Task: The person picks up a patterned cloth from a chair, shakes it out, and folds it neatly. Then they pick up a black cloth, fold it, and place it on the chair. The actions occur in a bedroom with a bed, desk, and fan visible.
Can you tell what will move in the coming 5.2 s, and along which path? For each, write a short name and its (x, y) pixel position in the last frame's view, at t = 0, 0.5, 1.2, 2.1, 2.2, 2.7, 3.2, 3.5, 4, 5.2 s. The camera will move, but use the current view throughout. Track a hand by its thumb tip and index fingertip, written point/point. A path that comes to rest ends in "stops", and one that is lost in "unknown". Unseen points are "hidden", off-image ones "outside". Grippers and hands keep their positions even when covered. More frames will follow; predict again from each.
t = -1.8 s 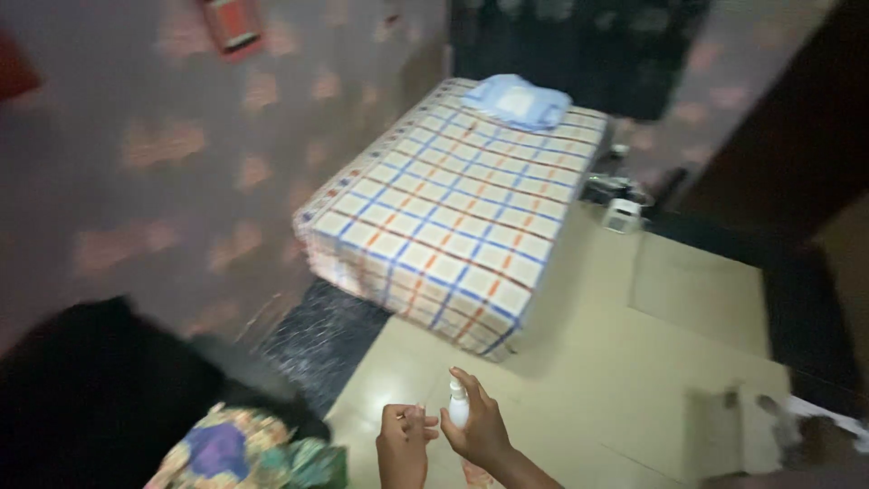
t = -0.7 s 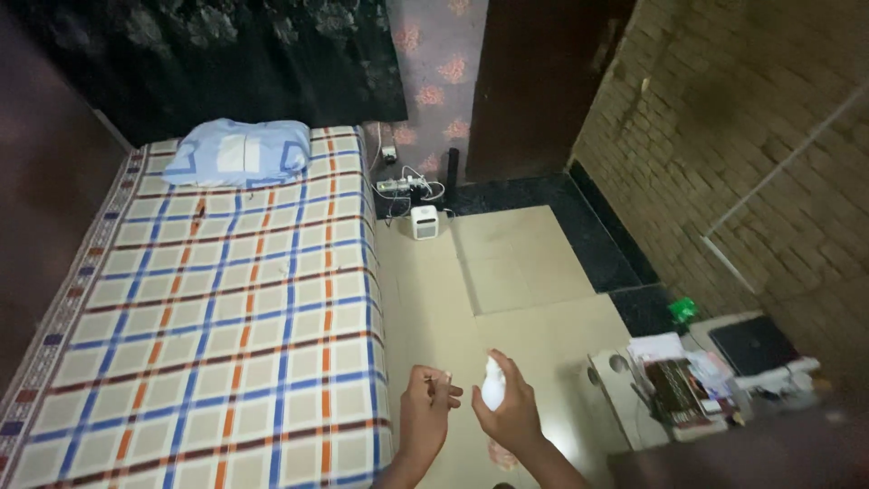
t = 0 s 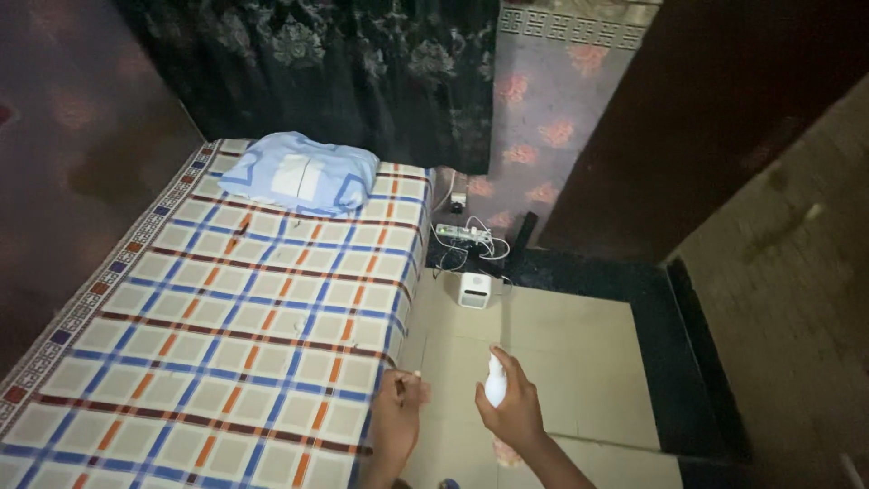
white and pink spray bottle: (498, 398) (468, 227) (456, 37) outside outside (465, 12) (399, 89) (374, 206) (426, 395) outside
small clear bottle cap: (410, 388) (393, 237) (406, 91) (395, 82) (399, 76) (416, 100) (385, 138) (357, 238) (414, 438) outside
left hand: (414, 377)/(414, 384) (400, 229)/(398, 235) (411, 81)/(408, 89) (400, 70)/(397, 79) (405, 66)/(402, 75) (419, 90)/(417, 98) (390, 128)/(386, 136) (358, 223)/(348, 233) (408, 429)/(404, 453) outside
right hand: (479, 385)/(495, 347) (456, 226)/(465, 194) (443, 30)/outside outside outside outside (384, 89)/(383, 61) (361, 225)/(345, 195) (426, 415)/(402, 423) outside

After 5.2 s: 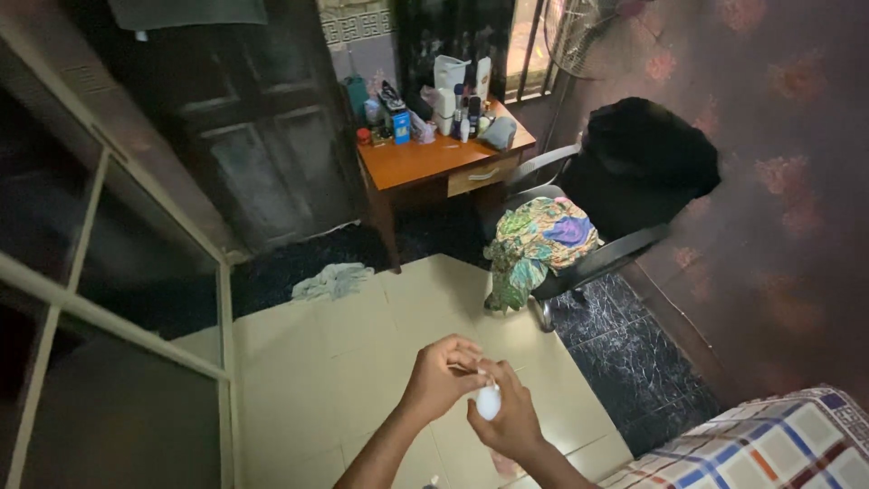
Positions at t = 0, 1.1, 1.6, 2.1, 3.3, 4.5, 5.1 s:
white and pink spray bottle: (490, 410) (466, 177) (502, 104) (500, 68) (493, 92) stops
small clear bottle cap: (481, 372) (462, 98) (502, 37) (498, 20) (488, 43) hidden hidden
left hand: (485, 380)/(479, 355) (437, 147)/(437, 151) (451, 132)/(448, 133) (444, 130)/(441, 130) (447, 125)/(449, 123) (454, 206)/(457, 207) (445, 219)/(448, 223)
right hand: (472, 406)/(479, 365) (449, 107)/(455, 107) (486, 42)/(494, 39) (487, 21)/(496, 16) (484, 72)/(499, 56) (476, 220)/(478, 222) (451, 267)/(463, 280)

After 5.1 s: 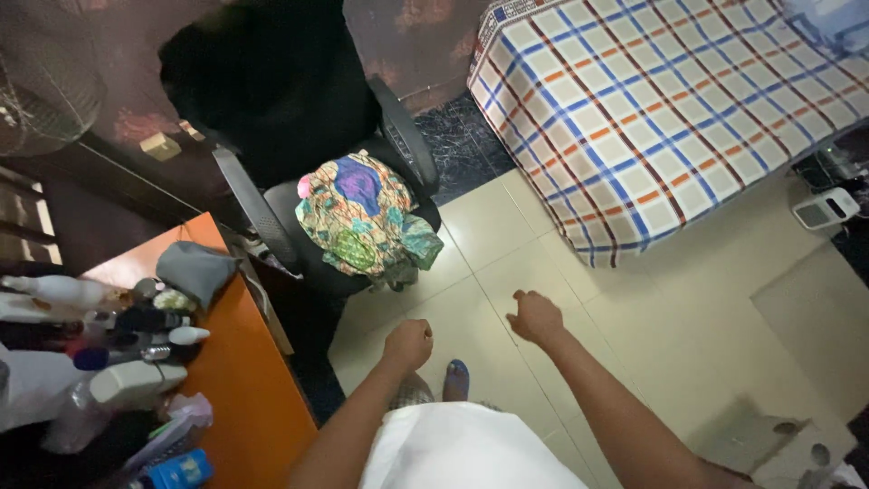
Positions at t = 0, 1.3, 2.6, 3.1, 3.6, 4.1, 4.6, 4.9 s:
green and blue patterned cloth: (364, 217) (370, 205) (501, 141) (586, 218) (606, 250) (594, 231) (628, 229) (616, 275)
left hand: (427, 341)/(427, 337) (403, 251)/(402, 225) (433, 162)/(443, 159) (554, 190)/(559, 196) (604, 193)/(597, 80) (668, 29)/outside (688, 103)/(669, 47) (629, 164)/(639, 145)
right hand: (512, 318)/(520, 300) (435, 312)/(450, 283) (561, 113)/(593, 50) (738, 153)/(736, 138) (713, 182)/(718, 220) (679, 257)/(756, 168) outside outside

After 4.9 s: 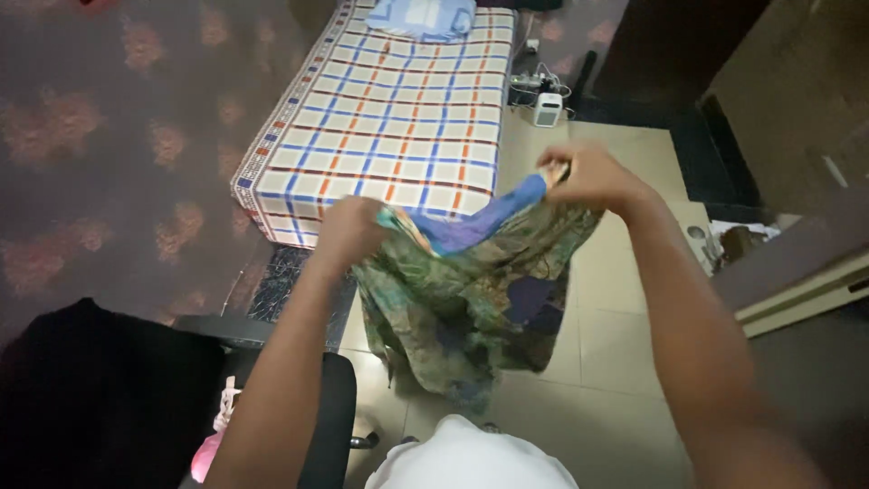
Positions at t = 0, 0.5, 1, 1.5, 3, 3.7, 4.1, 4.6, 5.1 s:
green and blue patterned cloth: (464, 288) (489, 263) (484, 255) (466, 232) (362, 302) (407, 291) (472, 271) (494, 263) (478, 288)
left hand: (387, 231)/(381, 215) (413, 258)/(409, 237) (434, 308)/(433, 300) (443, 337)/(435, 313) (302, 236)/(323, 219) (323, 252)/(311, 252) (331, 211)/(312, 214) (332, 201)/(327, 178) (340, 222)/(335, 220)
right hand: (547, 170)/(547, 164) (626, 141)/(605, 161) (585, 97)/(559, 97) (505, 81)/(481, 86) (420, 326)/(408, 335) (525, 202)/(536, 198) (695, 147)/(680, 136) (748, 183)/(753, 165) (658, 237)/(669, 242)

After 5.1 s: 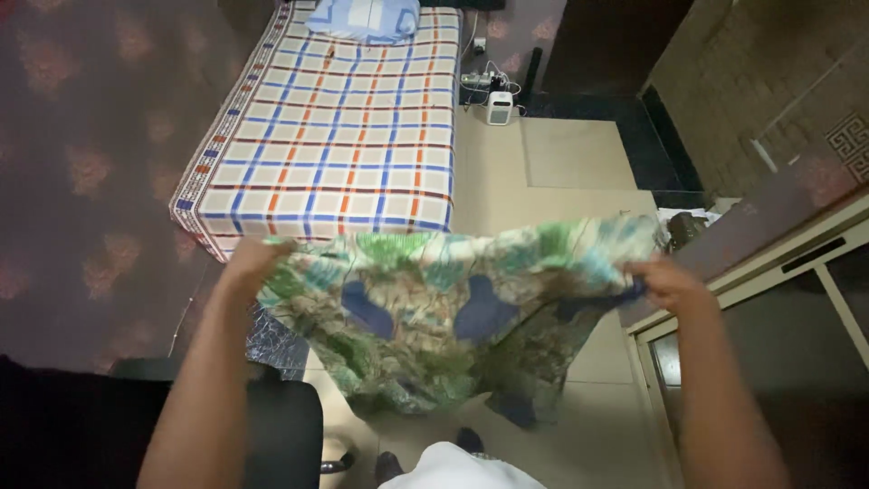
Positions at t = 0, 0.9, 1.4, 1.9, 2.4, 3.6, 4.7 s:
green and blue patterned cloth: (448, 312) (452, 311) (468, 325) (468, 314) (473, 319) (411, 337) (457, 320)
left hand: (299, 254)/(295, 251) (222, 215)/(212, 206) (243, 220)/(254, 212) (128, 215)/(128, 204) (143, 241)/(142, 233) (445, 203)/(434, 165) (360, 310)/(364, 309)
right hand: (620, 250)/(630, 253) (712, 232)/(715, 240) (734, 225)/(743, 221) (840, 205)/(858, 201) outside (462, 205)/(462, 200) (517, 191)/(523, 187)

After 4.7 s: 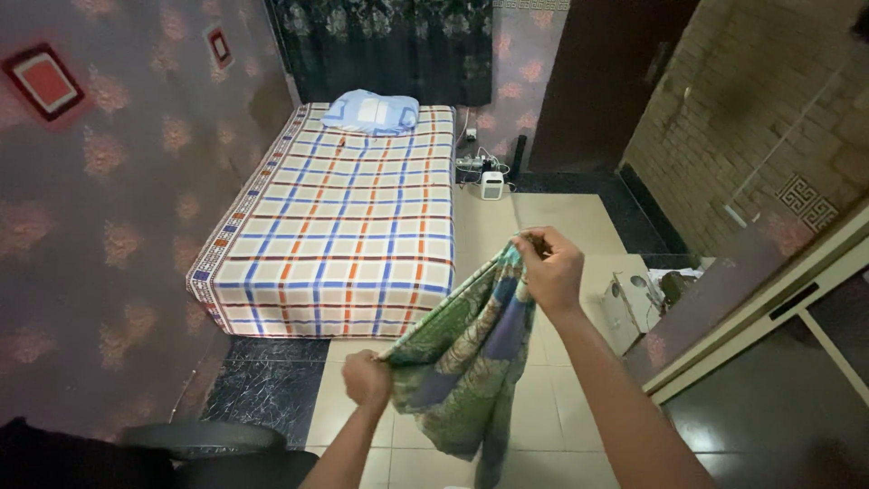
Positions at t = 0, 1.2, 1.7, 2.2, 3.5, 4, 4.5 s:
green and blue patterned cloth: (468, 360) (485, 329) (467, 339) (465, 356) (451, 346) (449, 349) (440, 358)
left hand: (377, 358)/(380, 356) (348, 272)/(346, 276) (378, 308)/(363, 282) (368, 302)/(374, 294) (449, 295)/(433, 220) (400, 289)/(403, 279) (396, 285)/(403, 279)
right hand: (516, 239)/(520, 236) (649, 222)/(660, 219) (589, 270)/(601, 265) (584, 259)/(604, 261) (472, 298)/(452, 262) (511, 279)/(497, 274) (503, 284)/(499, 285)

